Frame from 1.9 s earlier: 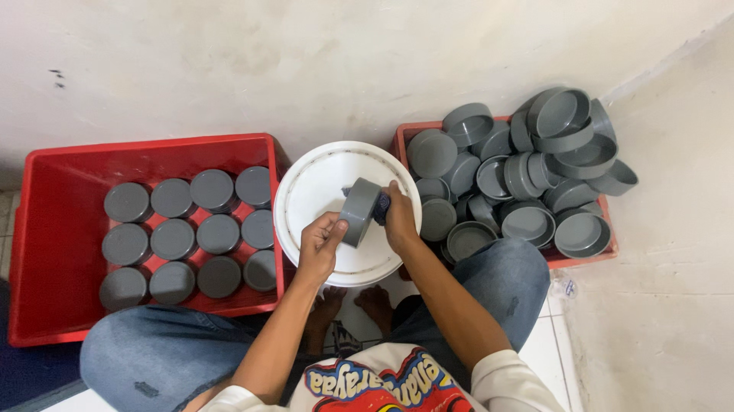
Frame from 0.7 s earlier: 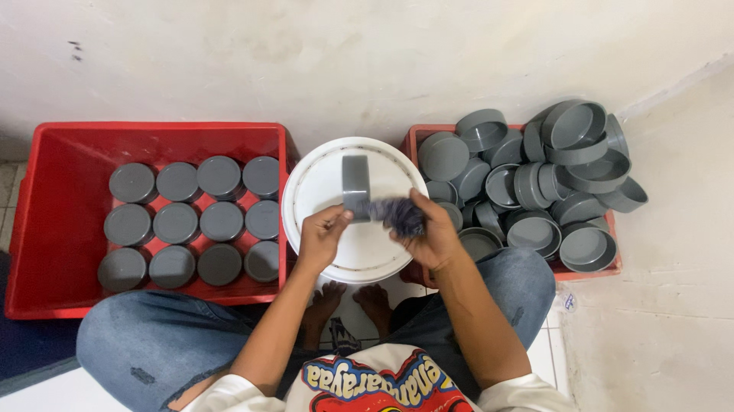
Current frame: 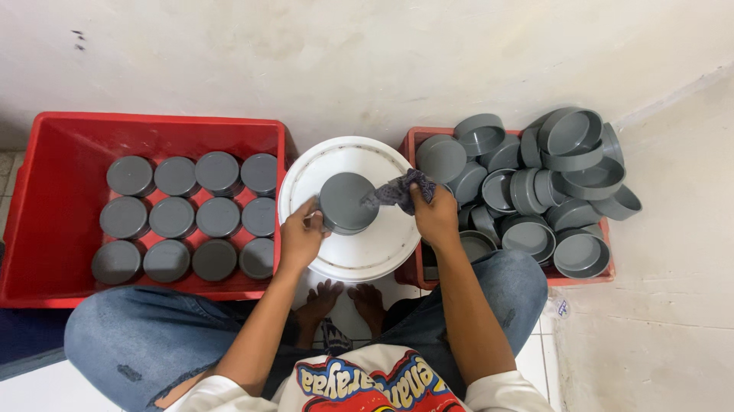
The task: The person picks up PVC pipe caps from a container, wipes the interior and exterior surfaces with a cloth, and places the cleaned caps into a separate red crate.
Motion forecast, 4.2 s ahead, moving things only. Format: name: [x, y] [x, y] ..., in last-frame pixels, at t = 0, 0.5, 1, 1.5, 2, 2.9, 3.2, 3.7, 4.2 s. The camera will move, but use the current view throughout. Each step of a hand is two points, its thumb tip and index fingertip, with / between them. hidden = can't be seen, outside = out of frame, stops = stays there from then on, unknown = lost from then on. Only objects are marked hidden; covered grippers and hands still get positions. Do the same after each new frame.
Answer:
gray PVC pipe cap: [347, 203] [359, 208] [359, 209] [359, 208] [360, 207] [361, 206] [358, 208] [361, 207] [365, 206]
dark purple patterned cloth: [400, 191] [391, 197] [363, 207] [357, 209] [362, 214] [348, 215] [370, 211] [358, 218] [345, 202]
left hand: [319, 211]/[316, 198] [338, 234]/[325, 203] [364, 247]/[327, 185] [361, 245]/[327, 183] [361, 241]/[331, 186] [350, 233]/[321, 181] [362, 240]/[324, 183] [355, 235]/[324, 181] [344, 228]/[329, 187]
right hand: [417, 179]/[415, 200] [403, 184]/[414, 194] [361, 237]/[364, 212] [354, 248]/[353, 224] [363, 219]/[366, 211] [348, 231]/[339, 213] [370, 220]/[369, 201] [357, 235]/[354, 220] [341, 227]/[339, 204]

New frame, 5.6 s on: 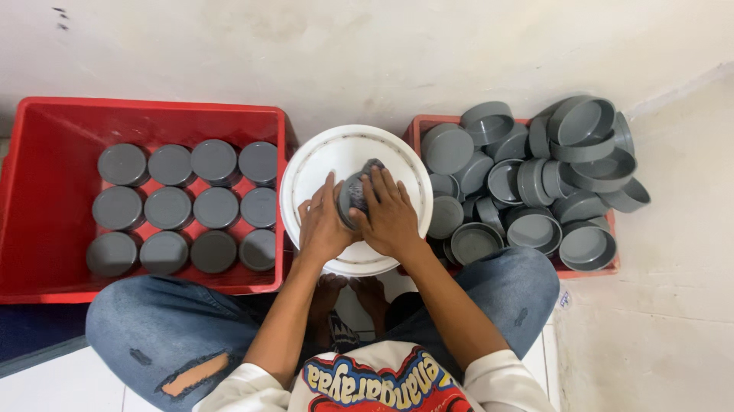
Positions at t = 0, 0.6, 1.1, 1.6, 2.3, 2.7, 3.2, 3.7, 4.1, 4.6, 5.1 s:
dark purple patterned cloth: [362, 188] [381, 201] [359, 211] [361, 189] [369, 191] [376, 207] [358, 205] [353, 194] [379, 192] [373, 216] [350, 194]
left hand: [368, 231]/[331, 174] [372, 231]/[343, 180] [349, 229]/[336, 177] [354, 230]/[336, 179] [361, 230]/[338, 178] [360, 234]/[338, 178] [348, 231]/[337, 177] [349, 231]/[335, 176] [368, 232]/[337, 175] [360, 233]/[341, 176] [351, 232]/[327, 179]
right hand: [351, 211]/[365, 179] [364, 226]/[382, 196] [344, 240]/[353, 208] [342, 222]/[353, 188] [351, 221]/[361, 190] [360, 233]/[376, 204] [343, 243]/[355, 209] [339, 229]/[344, 197] [360, 218]/[376, 188] [362, 242]/[369, 217] [337, 233]/[341, 198]

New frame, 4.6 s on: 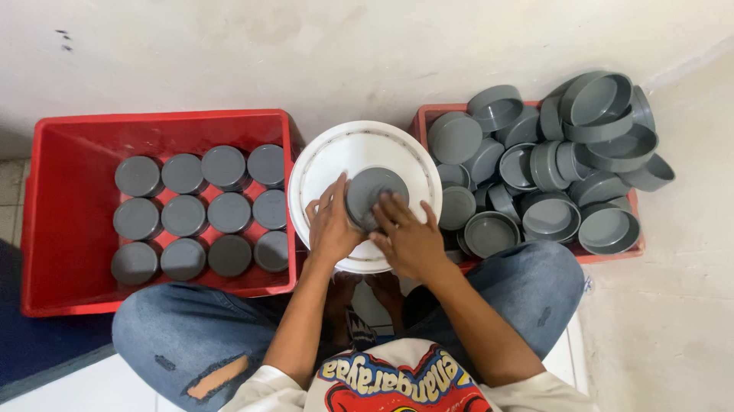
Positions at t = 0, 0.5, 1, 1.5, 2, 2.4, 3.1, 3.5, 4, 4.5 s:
dark purple patterned cloth: [380, 211] [354, 191] [380, 223] [382, 180] [356, 188] [373, 218] [389, 206] [350, 193] [363, 180] [381, 196]
right hand: [370, 237]/[376, 211] [344, 231]/[346, 195] [357, 260]/[377, 220] [361, 214]/[379, 175] [346, 224]/[351, 188] [350, 252]/[369, 212] [371, 233]/[387, 203] [340, 230]/[344, 198] [354, 214]/[363, 178] [368, 222]/[384, 191]

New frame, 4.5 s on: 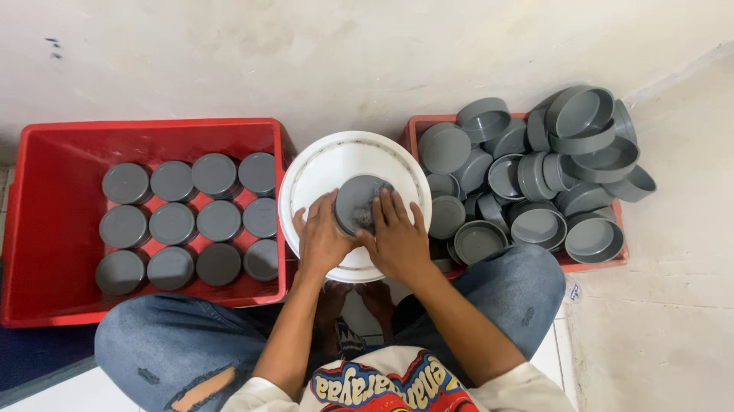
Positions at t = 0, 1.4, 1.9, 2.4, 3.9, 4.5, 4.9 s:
gray PVC pipe cap: [365, 205] [365, 206] [363, 206] [359, 208] [345, 207] [218, 203] [224, 215]
dark purple patterned cloth: [372, 207] [371, 205] [355, 220] [378, 195] [396, 191] stops
left hand: [362, 232]/[337, 193] [363, 235]/[328, 182] [349, 232]/[323, 181] [359, 245]/[338, 190] [338, 242]/[311, 182] [209, 243]/[186, 192] [217, 245]/[200, 210]
right hand: [358, 232]/[375, 202] [358, 231]/[374, 199] [348, 258]/[351, 225] [385, 199]/[386, 182] [372, 237]/[369, 208] [251, 238]/[245, 204] [244, 240]/[234, 211]

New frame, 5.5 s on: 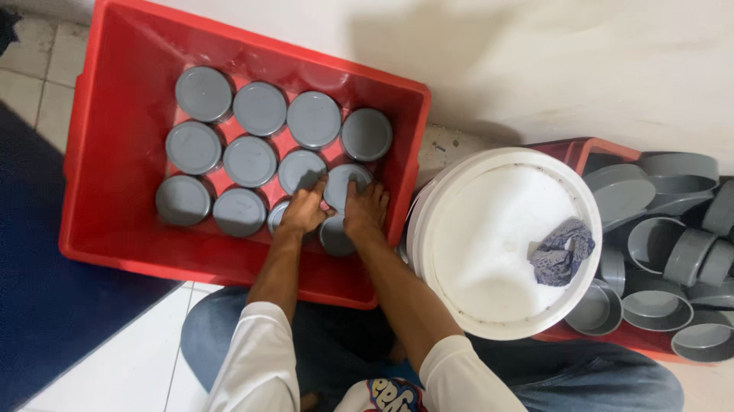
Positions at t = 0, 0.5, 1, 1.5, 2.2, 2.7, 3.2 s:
gray PVC pipe cap: [347, 188] [353, 182] [362, 185] [362, 185] hidden hidden hidden
gray PVC pipe cap: [592, 308] [592, 308] [592, 308] [592, 308] [597, 306] [567, 287] [648, 295]
left hand: [334, 216]/[327, 179] [339, 207]/[334, 170] [353, 209]/[345, 152] [496, 257]/[534, 203] [623, 316]/[629, 282] [585, 297]/[572, 280] [647, 316]/[646, 286]
right hand: [339, 190]/[360, 182] [348, 213]/[356, 185] [345, 202]/[354, 175] [522, 252]/[547, 218] [654, 318]/[671, 305] [608, 312]/[605, 297] [717, 336]/[731, 323]

